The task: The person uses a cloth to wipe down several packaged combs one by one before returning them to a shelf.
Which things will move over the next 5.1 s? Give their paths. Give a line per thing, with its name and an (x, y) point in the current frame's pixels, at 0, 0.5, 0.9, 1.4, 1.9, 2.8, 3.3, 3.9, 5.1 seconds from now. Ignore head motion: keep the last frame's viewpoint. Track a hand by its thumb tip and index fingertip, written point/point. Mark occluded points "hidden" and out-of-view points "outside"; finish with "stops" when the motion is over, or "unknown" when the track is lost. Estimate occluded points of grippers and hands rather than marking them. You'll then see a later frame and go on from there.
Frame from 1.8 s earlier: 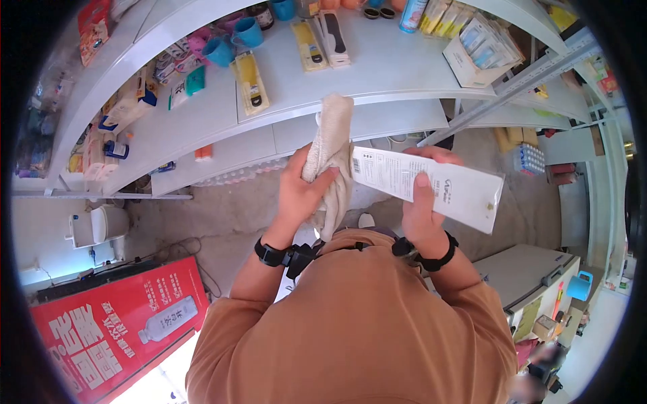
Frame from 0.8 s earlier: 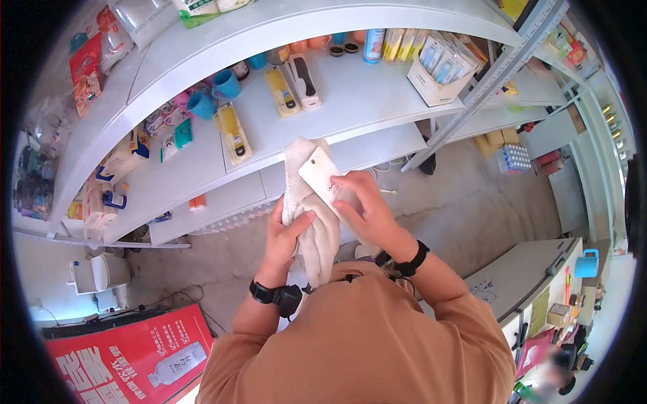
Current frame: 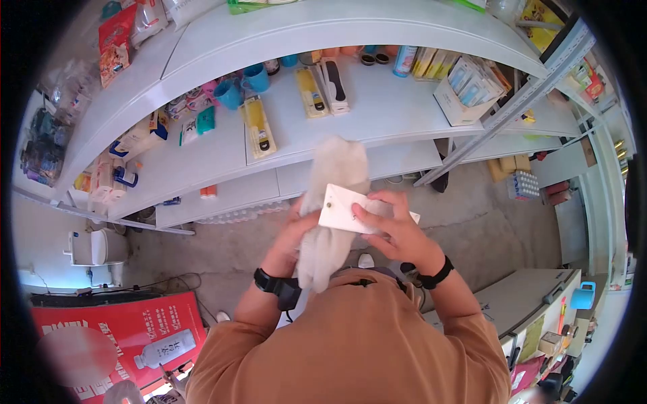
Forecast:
off-white cloth: (332, 197) (357, 189) (333, 189) (325, 185) (308, 175) (312, 199) (313, 220) (284, 213) (245, 233)
packaged yellow comb: (364, 212) (384, 199) (361, 205) (369, 196) (368, 192) (327, 225) (333, 206) (310, 209) (277, 152)
left hand: (325, 212)/(325, 188) (349, 217)/(346, 182) (336, 208)/(325, 172) (330, 208)/(318, 172) (312, 197)/(298, 164) (318, 207)/(313, 180) (310, 217)/(311, 194) (284, 214)/(287, 193) (241, 235)/(239, 225)
right hand: (371, 234)/(356, 212) (365, 207)/(378, 176) (369, 208)/(368, 181) (396, 199)/(386, 173) (414, 204)/(404, 168) (324, 228)/(322, 187) (335, 204)/(345, 176) (323, 232)/(308, 202) (286, 159)/(284, 138)

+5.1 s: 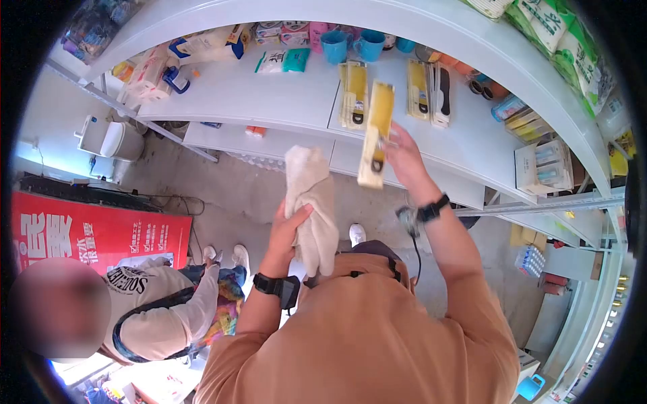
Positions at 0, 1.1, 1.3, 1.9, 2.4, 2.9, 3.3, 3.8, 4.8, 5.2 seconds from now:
off-white cloth: (311, 205) (317, 208) (312, 211) (344, 203) (359, 220) (341, 249) (326, 254) (405, 237) (441, 262) (451, 268)
packaged yellow comb: (376, 134) (360, 95) stops
packaged yellow comb: (419, 89) (418, 84) (417, 86) (349, 161) (358, 193) (344, 225) (344, 237) (390, 254) (452, 287) (458, 287)
left hand: (310, 207)/(306, 192) (317, 212)/(308, 199) (313, 214)/(304, 201) (336, 188)/(332, 171) (345, 194)/(358, 182) (335, 223)/(346, 210) (320, 227)/(334, 214) (381, 247)/(388, 226) (434, 284)/(435, 262) (445, 289)/(448, 261)
right hand: (382, 146)/(386, 123) (411, 101)/(423, 86) (415, 97)/(423, 88) (402, 195)/(380, 164) (405, 239)/(381, 211) (385, 271)/(363, 242) (387, 279)/(365, 255) (424, 292)/(410, 273) (471, 304)/(469, 295) (473, 307)/(472, 297)

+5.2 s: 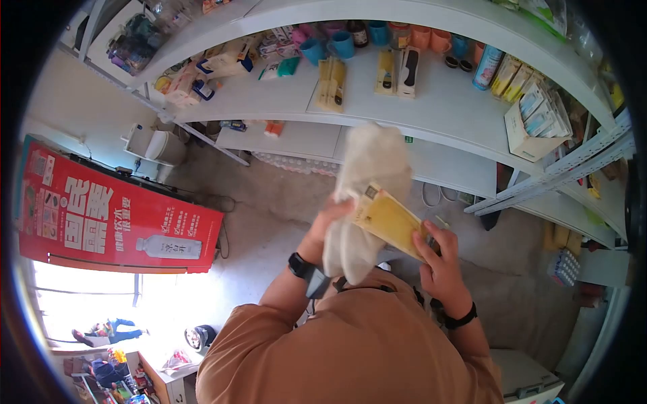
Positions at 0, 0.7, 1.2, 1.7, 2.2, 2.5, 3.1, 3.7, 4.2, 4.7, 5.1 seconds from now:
off-white cloth: (366, 187) (371, 219) (381, 238) (404, 229) (382, 206) (375, 196) (349, 198) (352, 203) (358, 203) (315, 198) (280, 182)
packaged yellow comb: (393, 221) (376, 247) (389, 241) (416, 267) (413, 249) (428, 249) (439, 227) (412, 223) (408, 217) (399, 188) (363, 120)
left hand: (355, 205)/(368, 185) (345, 243)/(360, 211) (363, 252)/(374, 223) (399, 242)/(407, 217) (384, 209)/(383, 189) (378, 209)/(374, 190) (347, 197)/(350, 183) (336, 215)/(357, 208) (352, 217)/(363, 202) (303, 197)/(319, 191) (271, 183)/(281, 175)
right hand: (431, 261)/(414, 236) (420, 248)/(411, 238) (425, 235)/(420, 230) (435, 226)/(441, 216) (389, 262)/(418, 207) (417, 254)/(424, 217) (462, 227)/(457, 202) (436, 216)/(429, 197) (433, 208)/(424, 195) (419, 181)/(412, 179) (370, 120)/(376, 113)

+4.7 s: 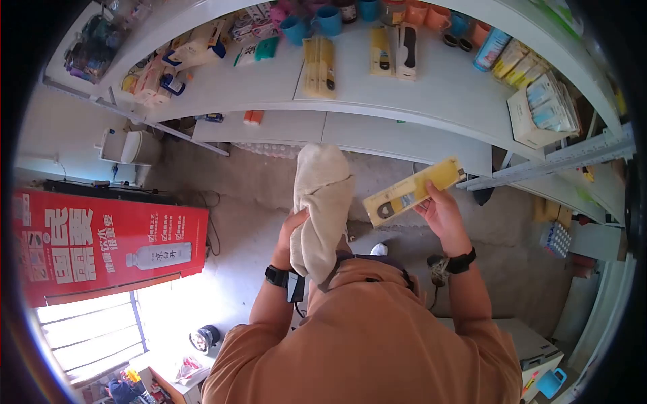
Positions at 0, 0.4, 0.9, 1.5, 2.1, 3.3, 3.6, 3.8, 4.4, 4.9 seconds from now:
off-white cloth: (321, 209) (276, 191) (241, 176) (251, 161) (264, 152) (339, 201) (353, 240) (351, 220) (403, 211) (413, 203)
packaged yellow comb: (413, 191) (366, 110) (330, 68) stops
packaged yellow comb: (381, 50) (381, 50) (381, 50) (380, 44) (355, 49) (384, 229) (384, 227) (396, 222) (461, 234) (471, 246)
left hand: (309, 210)/(323, 199) (266, 194)/(275, 181) (234, 178)/(243, 170) (245, 166)/(252, 156) (259, 150)/(268, 143) (333, 212)/(344, 201) (352, 227)/(364, 221) (353, 223)/(370, 215) (400, 224)/(399, 198) (406, 220)/(411, 184)
right hand: (433, 182)/(423, 177) (373, 109)/(377, 99) (335, 70)/(341, 62) (374, 60)/(387, 54) (364, 82)/(363, 66) (419, 262)/(408, 248) (421, 263)/(411, 250) (425, 263)/(418, 248) (458, 226)/(454, 205) (465, 241)/(466, 214)

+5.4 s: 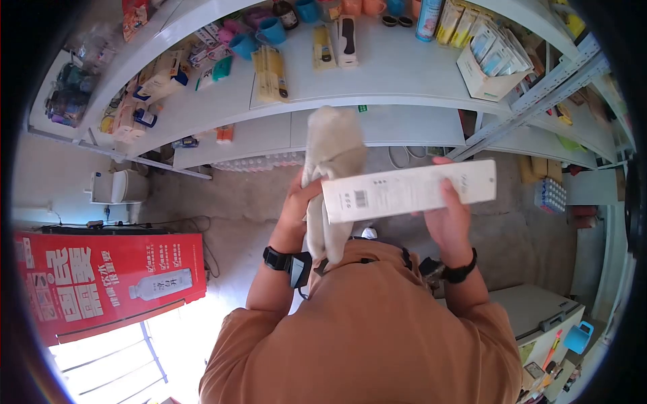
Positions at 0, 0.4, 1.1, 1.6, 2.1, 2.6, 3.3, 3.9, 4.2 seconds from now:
off-white cloth: (333, 174) (331, 182) (349, 160) (305, 135) (254, 115) (218, 148) (203, 160) (211, 149) (219, 135)
packaged yellow comb: (409, 191) (399, 185) (360, 201) (354, 185) (298, 138) (308, 88) (275, 72) stops
packaged yellow comb: (322, 46) (322, 46) (322, 46) (322, 46) (322, 46) (322, 46) (322, 46) (327, 45) (283, 44)
left hand: (327, 181)/(329, 162) (325, 194)/(337, 177) (348, 194)/(346, 166) (313, 153)/(300, 127) (258, 124)/(246, 111) (216, 147)/(216, 141) (201, 161)/(202, 155) (209, 151)/(210, 145) (215, 132)/(219, 126)
right hand: (448, 183)/(435, 161) (428, 174)/(419, 157) (378, 171)/(387, 155) (341, 183)/(339, 148) (295, 140)/(297, 111) (294, 77)/(306, 77) (286, 56)/(301, 48) (327, 51)/(334, 43) (304, 68)/(300, 51)

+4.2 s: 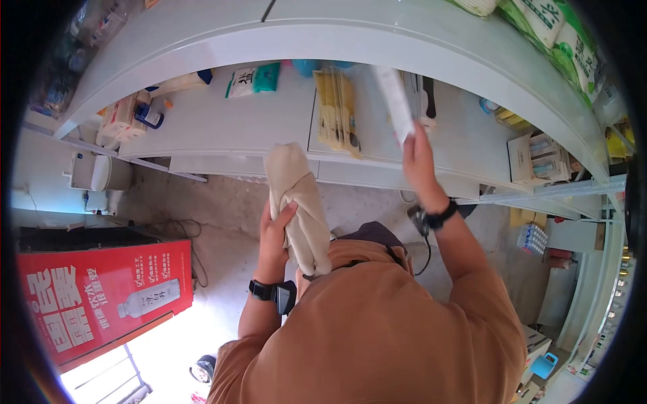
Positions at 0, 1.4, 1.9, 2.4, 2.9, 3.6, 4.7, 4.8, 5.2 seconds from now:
off-white cloth: (297, 205) (421, 261) (435, 272) (467, 291) (410, 288) (382, 265) (400, 216) (404, 207) (388, 204)
packaged yellow comb: (394, 103) (431, 302) (492, 305) (492, 311) (455, 302) (443, 282) (391, 240) (399, 234) (355, 251)
left hand: (296, 204)/(292, 188) (415, 291)/(412, 274) (434, 282)/(432, 261) (463, 302)/(466, 280) (402, 290)/(416, 274) (371, 266)/(388, 256) (388, 241)/(388, 220) (391, 238)/(391, 217) (372, 222)/(379, 204)
right hand: (407, 140)/(408, 118) (436, 315)/(442, 301) (485, 300)/(496, 285) (473, 311)/(492, 290) (457, 310)/(460, 311) (453, 291)/(450, 287) (406, 257)/(416, 239) (403, 257)/(415, 235) (365, 261)/(360, 250)

